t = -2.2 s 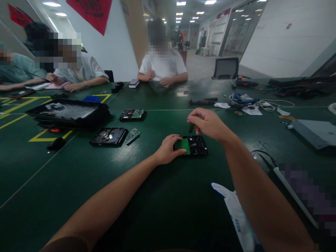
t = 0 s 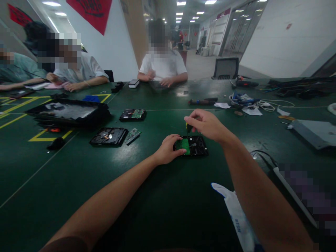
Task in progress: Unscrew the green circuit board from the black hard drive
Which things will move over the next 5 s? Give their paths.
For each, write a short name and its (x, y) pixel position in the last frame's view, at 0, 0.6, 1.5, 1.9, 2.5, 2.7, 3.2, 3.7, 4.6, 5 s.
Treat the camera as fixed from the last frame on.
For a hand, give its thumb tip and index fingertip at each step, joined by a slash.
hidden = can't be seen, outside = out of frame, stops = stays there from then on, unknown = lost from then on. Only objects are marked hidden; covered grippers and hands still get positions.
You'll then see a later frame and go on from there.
right hand: (185, 119)/(189, 123) (185, 117)/(186, 124) (184, 116)/(184, 122) (190, 111)/(182, 123) (187, 112)/(185, 121) (189, 112)/(184, 117) (191, 110)/(183, 119) (188, 112)/(186, 121) (192, 110)/(184, 121) (183, 119)/(184, 123)

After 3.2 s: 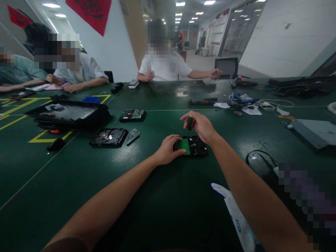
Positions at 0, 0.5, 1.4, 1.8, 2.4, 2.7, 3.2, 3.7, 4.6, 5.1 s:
right hand: (190, 110)/(182, 119) (187, 113)/(186, 121) (191, 110)/(183, 122) (182, 119)/(183, 124) (181, 119)/(184, 122) (186, 114)/(183, 122) (190, 109)/(186, 120) (186, 113)/(187, 120) (188, 113)/(185, 121) (189, 110)/(185, 121)

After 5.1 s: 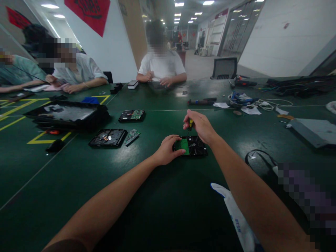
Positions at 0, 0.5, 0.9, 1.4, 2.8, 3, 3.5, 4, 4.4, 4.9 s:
right hand: (189, 109)/(185, 121) (185, 114)/(186, 120) (191, 111)/(183, 120) (188, 112)/(185, 121) (192, 108)/(183, 119) (187, 112)/(184, 119) (189, 110)/(183, 121) (187, 115)/(186, 121) (184, 116)/(187, 120) (189, 113)/(184, 120)

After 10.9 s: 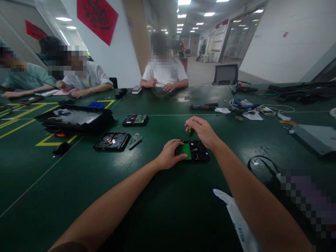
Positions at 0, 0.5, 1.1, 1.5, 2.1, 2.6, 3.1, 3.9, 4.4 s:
right hand: (187, 120)/(187, 125) (192, 116)/(184, 125) (186, 121)/(186, 124) (192, 115)/(185, 126) (190, 117)/(186, 127) (185, 123)/(187, 127) (187, 119)/(185, 125) (186, 121)/(188, 125) (192, 116)/(185, 125)

